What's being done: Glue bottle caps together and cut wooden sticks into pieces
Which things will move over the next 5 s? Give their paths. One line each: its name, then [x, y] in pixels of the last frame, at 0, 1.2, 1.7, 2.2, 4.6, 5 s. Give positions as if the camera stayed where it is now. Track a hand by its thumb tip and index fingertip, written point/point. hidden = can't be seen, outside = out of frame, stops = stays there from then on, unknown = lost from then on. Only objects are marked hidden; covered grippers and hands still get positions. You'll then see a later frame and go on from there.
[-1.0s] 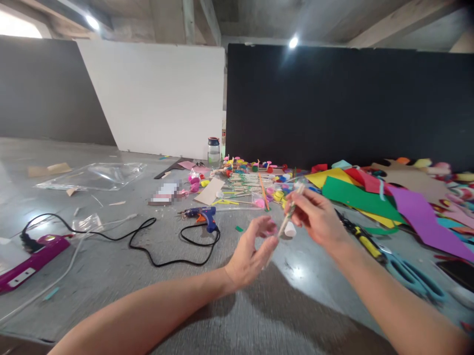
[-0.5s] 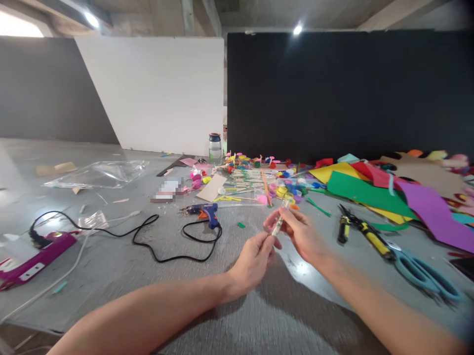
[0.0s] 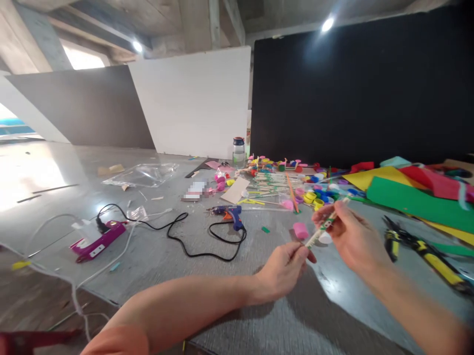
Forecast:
pair of wooden chopsticks: [324, 226] [308, 255] [293, 251] hidden [279, 245] [283, 247]
clear printed chopstick wrapper: [324, 226] [308, 255] [293, 251] hidden [279, 245] [283, 247]
left hand: [308, 246]/[314, 263] [294, 213]/[290, 232] [270, 202]/[269, 197] [183, 200]/[191, 200] [200, 187]/[194, 184] [213, 175]/[206, 170]
right hand: [333, 201]/[325, 211] [295, 234]/[296, 254] [285, 239]/[284, 249] unknown

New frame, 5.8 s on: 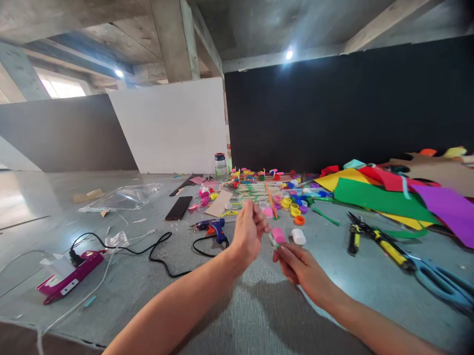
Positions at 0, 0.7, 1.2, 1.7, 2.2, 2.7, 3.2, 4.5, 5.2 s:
pair of wooden chopsticks: [274, 244] [317, 249] [313, 232] [346, 207] [339, 209] [336, 213] [310, 257] [326, 240] [326, 251]
single wooden stick: hidden hidden hidden hidden hidden hidden [305, 255] [326, 240] [327, 252]
clear printed chopstick wrapper: [273, 242] [306, 255] [297, 243] [272, 241] [250, 212] [244, 197] [278, 270] [229, 311] outside
left hand: [254, 195]/[257, 214] [309, 262]/[306, 281] [297, 246]/[292, 264] [276, 232]/[277, 239] [259, 211]/[258, 205] [258, 200]/[257, 194] [321, 242]/[319, 256] [241, 276]/[228, 294] [129, 259]/[129, 272]
right hand: [277, 243]/[276, 261] [313, 220]/[308, 235] [325, 213]/[331, 226] [381, 192]/[392, 209] [375, 194]/[383, 209] [371, 193]/[376, 208] [328, 210]/[336, 228] [324, 212]/[324, 228] [319, 225]/[322, 238]

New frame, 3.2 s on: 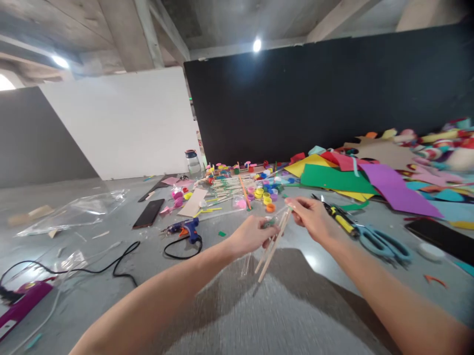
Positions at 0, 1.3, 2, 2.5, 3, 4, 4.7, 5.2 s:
pair of wooden chopsticks: [274, 245] [286, 226] [289, 236] [288, 233] [286, 229] [268, 231] [270, 233] [272, 232]
single wooden stick: [270, 244] [286, 226] [290, 236] [289, 234] [287, 231] [269, 231] stops
clear printed chopstick wrapper: [246, 262] [191, 317] outside hidden hidden hidden hidden hidden
left hand: [282, 229]/[282, 241] [204, 277]/[192, 299] [74, 285]/[78, 300] outside outside/[202, 344] [274, 254]/[274, 264] [271, 252]/[275, 256] [271, 252]/[276, 255]
right hand: [286, 199]/[295, 214] [282, 200]/[285, 215] [281, 213]/[286, 225] unknown

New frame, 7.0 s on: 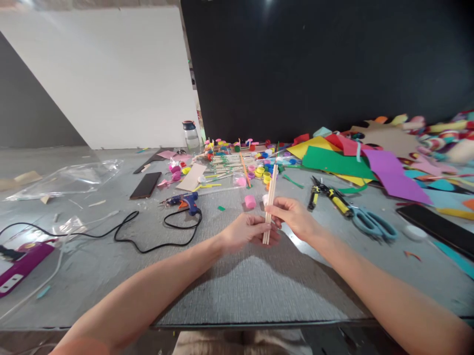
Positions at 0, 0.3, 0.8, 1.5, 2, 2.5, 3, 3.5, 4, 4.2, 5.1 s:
pair of wooden chopsticks: [270, 205] [271, 206] [251, 213] [232, 210] [234, 211] [236, 212] [241, 216] [241, 217] [234, 209] stops
single wooden stick: [272, 205] [272, 206] [252, 213] [233, 209] [235, 211] [237, 212] [242, 216] [243, 217] [236, 209] stops
short yellow straw piece: [214, 185] [214, 185] [214, 185] [214, 185] [215, 189] [237, 189] [234, 199] [234, 204] [241, 200] [233, 203] [223, 194]
left hand: [279, 226]/[280, 232] [279, 226]/[280, 232] [260, 228]/[259, 236] [237, 224]/[242, 230] [241, 225]/[245, 229] [245, 227]/[248, 228] [250, 234]/[255, 240] [249, 230]/[252, 236] [244, 223]/[245, 227] [245, 226]/[246, 231] [244, 225]/[247, 231]
right hand: [264, 208]/[273, 216] [265, 206]/[269, 217] [265, 199]/[263, 211] [210, 188]/[210, 184] [211, 187]/[211, 183] [239, 197]/[235, 191] [237, 205]/[241, 210] [242, 203]/[243, 204] [245, 201]/[246, 201] [241, 202]/[240, 204] [237, 190]/[235, 210]

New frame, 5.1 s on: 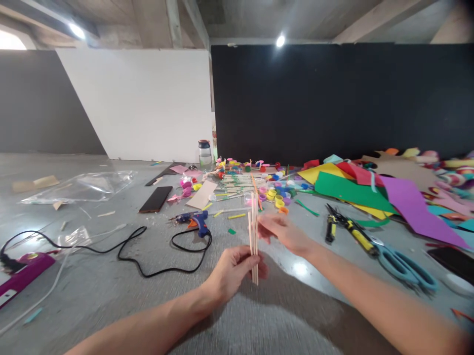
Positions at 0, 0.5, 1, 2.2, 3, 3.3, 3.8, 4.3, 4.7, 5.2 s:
pair of wooden chopsticks: [254, 238] [265, 238] [265, 239] [263, 240] [271, 222] [273, 223] [273, 226] [269, 229] [265, 230] [252, 238]
single wooden stick: [256, 238] [267, 239] [268, 239] [266, 240] [273, 222] [275, 224] [275, 226] [271, 229] stops
left hand: [264, 256]/[264, 262] [267, 258]/[265, 269] [266, 264]/[265, 274] [262, 262]/[261, 272] [265, 251]/[265, 260] [268, 255]/[267, 259] [271, 250]/[273, 255] [274, 254]/[271, 258] [272, 250]/[268, 258] [251, 242]/[245, 257]
right hand: [257, 215]/[252, 236] [256, 244]/[260, 258] [258, 252]/[260, 264] [257, 249]/[263, 263] [262, 233]/[266, 243] [264, 225]/[266, 236] [265, 228]/[268, 237] [262, 229]/[267, 240] [261, 230]/[265, 240] [264, 231]/[272, 242]

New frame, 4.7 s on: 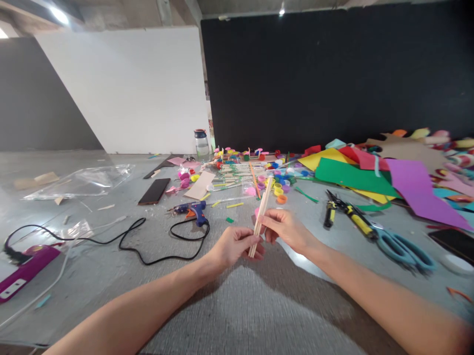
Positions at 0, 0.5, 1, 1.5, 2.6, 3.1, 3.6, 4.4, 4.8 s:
pair of wooden chopsticks: [260, 218] [248, 226] [243, 223] [240, 223] [236, 228] [232, 231] [237, 227] [243, 218] [242, 220]
single wooden stick: [262, 218] [264, 219] [263, 220] [259, 222] [216, 195] [210, 192] [227, 199] [235, 202] [242, 203]
short yellow straw piece: [235, 205] [235, 205] [235, 205] [235, 205] hidden hidden [241, 222] [241, 226] [244, 233]
left hand: [266, 237]/[264, 245] [247, 230]/[242, 244] [241, 231]/[237, 232] [264, 239]/[262, 249] [235, 209]/[235, 216] [233, 207]/[232, 215] [245, 216]/[245, 226] [247, 219]/[249, 229] [252, 224]/[250, 237]
right hand: [256, 217]/[260, 228] [259, 218]/[267, 229] [257, 222]/[266, 232] [255, 221]/[263, 233] [240, 210]/[241, 203] [229, 209]/[231, 206] [239, 221]/[246, 225] [238, 224]/[249, 230] [243, 218]/[246, 222]

